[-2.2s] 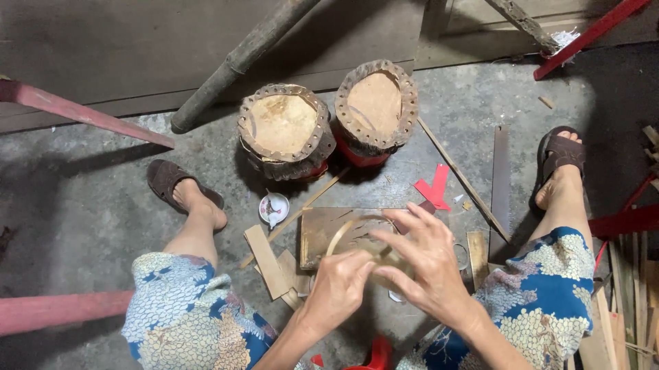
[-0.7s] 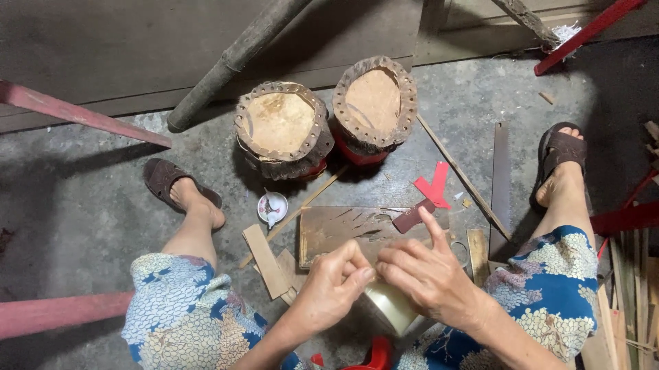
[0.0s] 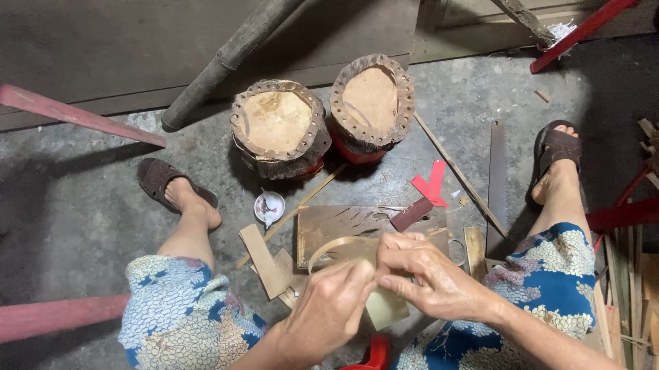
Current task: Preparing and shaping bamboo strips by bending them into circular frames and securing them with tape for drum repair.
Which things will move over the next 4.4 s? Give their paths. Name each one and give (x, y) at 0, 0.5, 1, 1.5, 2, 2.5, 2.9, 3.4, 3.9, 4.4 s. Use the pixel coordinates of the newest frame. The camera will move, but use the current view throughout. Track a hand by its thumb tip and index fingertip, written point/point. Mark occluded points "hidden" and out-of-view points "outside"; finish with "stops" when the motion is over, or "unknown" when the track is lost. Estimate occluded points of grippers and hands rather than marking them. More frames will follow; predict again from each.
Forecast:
bamboo strip ring: (348, 265) (347, 267) (359, 280) (360, 306) (352, 275) (351, 279) (350, 273) (338, 277) (346, 286) (334, 265)
roll of clear tape: (383, 303) (376, 293) (378, 307) (381, 331) (360, 276) (353, 281) (358, 271) (402, 241) (407, 235) (404, 276)
left hand: (368, 281)/(358, 295) (365, 275)/(364, 288) (366, 292)/(364, 303) (375, 319)/(363, 333) (367, 317)/(366, 329) (363, 320)/(366, 329) (361, 315)/(367, 324) (365, 288)/(359, 305) (363, 300)/(372, 294) (344, 275)/(356, 269)
right hand: (379, 281)/(392, 290) (379, 276)/(395, 287) (392, 262)/(370, 224) (402, 307)/(352, 303) (379, 252)/(344, 263) (380, 265)/(358, 231) (354, 282)/(372, 248) (413, 249)/(448, 208) (422, 228)/(447, 190) (410, 307)/(441, 248)

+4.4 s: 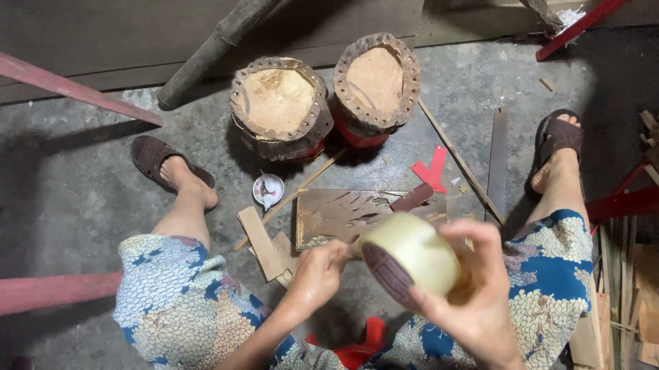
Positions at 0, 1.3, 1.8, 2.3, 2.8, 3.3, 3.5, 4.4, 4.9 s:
bamboo strip ring: (335, 250) (337, 240) (349, 240) (353, 248) (326, 239) (315, 210) (326, 183) (330, 166) (341, 152)
roll of clear tape: (409, 261) (398, 317) (373, 293) (368, 260) (364, 285) (376, 281) (377, 262) (372, 231) (368, 233)
left hand: (344, 259)/(356, 254) (310, 224)/(308, 237) (339, 242)/(338, 248) (355, 256)/(351, 264) (310, 231)/(311, 234) (314, 220)/(319, 226) (321, 195)/(325, 202) (327, 169)/(325, 173) (341, 159)/(336, 162)
right hand: (414, 292)/(448, 234) (398, 348)/(392, 314) (375, 327)/(384, 305) (358, 298)/(385, 279) (373, 320)/(395, 296) (378, 316)/(398, 283) (371, 284)/(389, 264) (378, 242)/(381, 215) (395, 248)/(406, 237)

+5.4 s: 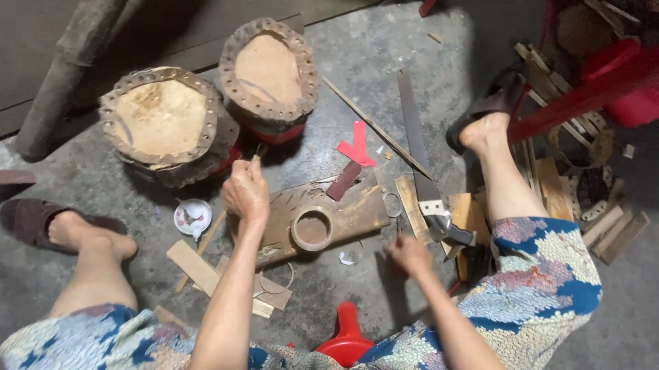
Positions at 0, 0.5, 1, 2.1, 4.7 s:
bamboo strip ring: (257, 156) (254, 160) (246, 168) (239, 175) (253, 171)
long curved-blade knife: hidden (477, 284) (490, 262) (437, 275) (413, 238)
left hand: (258, 162)/(254, 169) (252, 159)/(247, 170) (246, 161)/(240, 176) (234, 169)/(231, 175) (252, 175)/(252, 176)
right hand: (393, 251)/(402, 248) (557, 301)/(560, 292) (458, 312)/(456, 304) (446, 332)/(453, 331) (537, 260)/(561, 212)

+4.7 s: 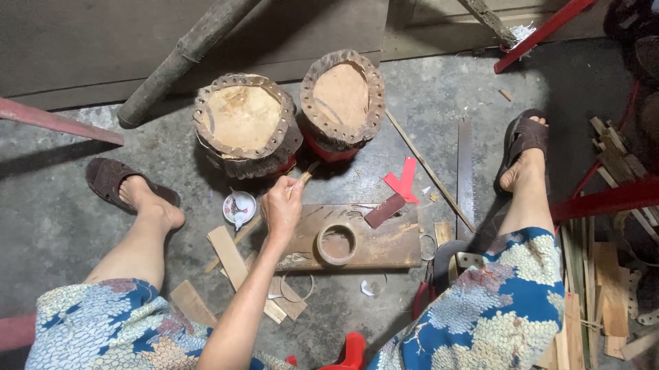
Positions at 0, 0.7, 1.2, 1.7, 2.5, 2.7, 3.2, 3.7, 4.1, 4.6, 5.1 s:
bamboo strip ring: (303, 181) (301, 194) (291, 196) (282, 205) (320, 211) (315, 212) (281, 200) (244, 221) (274, 223) (292, 236) (314, 230)
roll of clear tape: (337, 244) (337, 244) (337, 244) (337, 244) (339, 235) (339, 232) (341, 226) (341, 271) (330, 239) stops
black-handled scissors: hidden (368, 207) (368, 212) (388, 231) (372, 230) (373, 240) (406, 254) (406, 272) (387, 246) (377, 244) (372, 249)
left hand: (301, 184)/(300, 186) (301, 196)/(301, 197) (294, 200)/(294, 199) (284, 207)/(285, 208) (345, 219)/(339, 217) (332, 216)/(332, 217) (274, 214)/(277, 215) (239, 217)/(242, 219) (264, 213)/(269, 216) (275, 226)/(282, 232) (309, 242)/(311, 249)
right hand: (575, 350)/(613, 304) (381, 233)/(390, 196) (380, 240)/(396, 216) (396, 256)/(413, 239) (361, 257)/(389, 230) (368, 261)/(396, 242) (410, 264)/(426, 260) (404, 294)/(424, 275) (385, 265)/(405, 258) (383, 234)/(399, 233) (327, 252)/(329, 249)

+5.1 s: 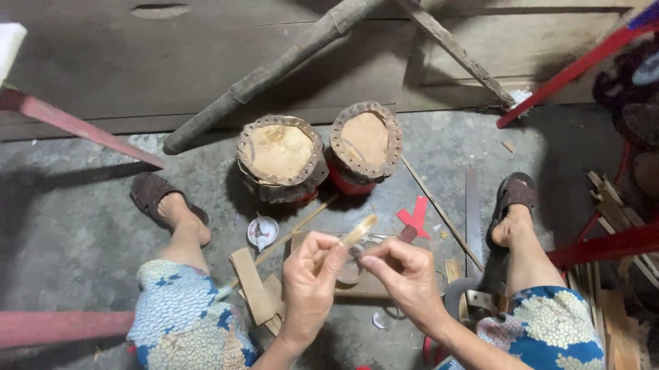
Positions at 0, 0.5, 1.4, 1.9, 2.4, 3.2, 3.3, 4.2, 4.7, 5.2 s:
bamboo strip ring: (350, 238) (364, 248) (371, 264) (344, 273) (340, 267) (371, 286) (370, 290) (368, 282) (366, 289) (364, 295)
black-handled scissors: (386, 260) (368, 237) stops
left hand: (347, 248)/(346, 255) (346, 260)/(341, 271) (365, 283)/(369, 292) (368, 296)/(359, 313) (361, 286)/(372, 275) (353, 291)/(364, 296) (350, 284)/(359, 297) (361, 281)/(354, 280) (339, 272)/(359, 280) (352, 283)/(348, 273)
right hand: (359, 260)/(360, 258) (348, 244)/(345, 248) (357, 266)/(353, 240) (398, 265)/(380, 248) (361, 261)/(361, 269) (388, 320)/(377, 309) (382, 323)/(372, 313) (357, 303)/(371, 289) (371, 276)/(386, 280) (367, 280)/(381, 282)

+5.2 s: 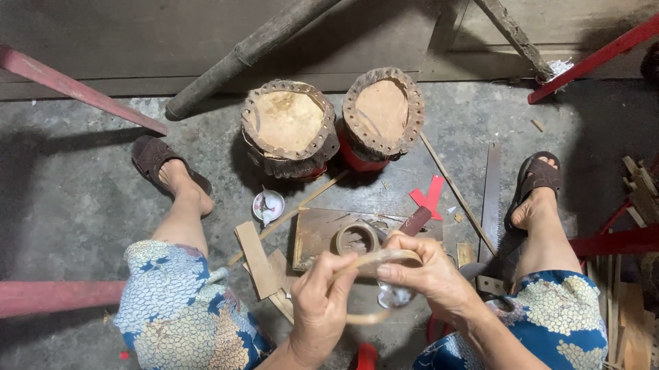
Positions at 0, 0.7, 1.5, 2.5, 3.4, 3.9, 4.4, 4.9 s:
bamboo strip ring: (373, 287) (379, 288) (362, 302) (370, 296) (365, 286) (374, 261) (395, 261) (376, 246)
left hand: (360, 273)/(357, 262) (351, 288)/(351, 279) (345, 280)/(345, 273) (353, 260)/(364, 259) (329, 257)/(347, 269) (338, 244)/(364, 260) (364, 261)/(382, 295) (318, 232)/(335, 260)
right hand: (377, 271)/(392, 273) (397, 287)/(399, 254) (377, 287)/(375, 280) (402, 245)/(383, 245) (411, 274)/(369, 288) (392, 238)/(383, 252) (419, 210)/(418, 232) (411, 220)/(407, 242)

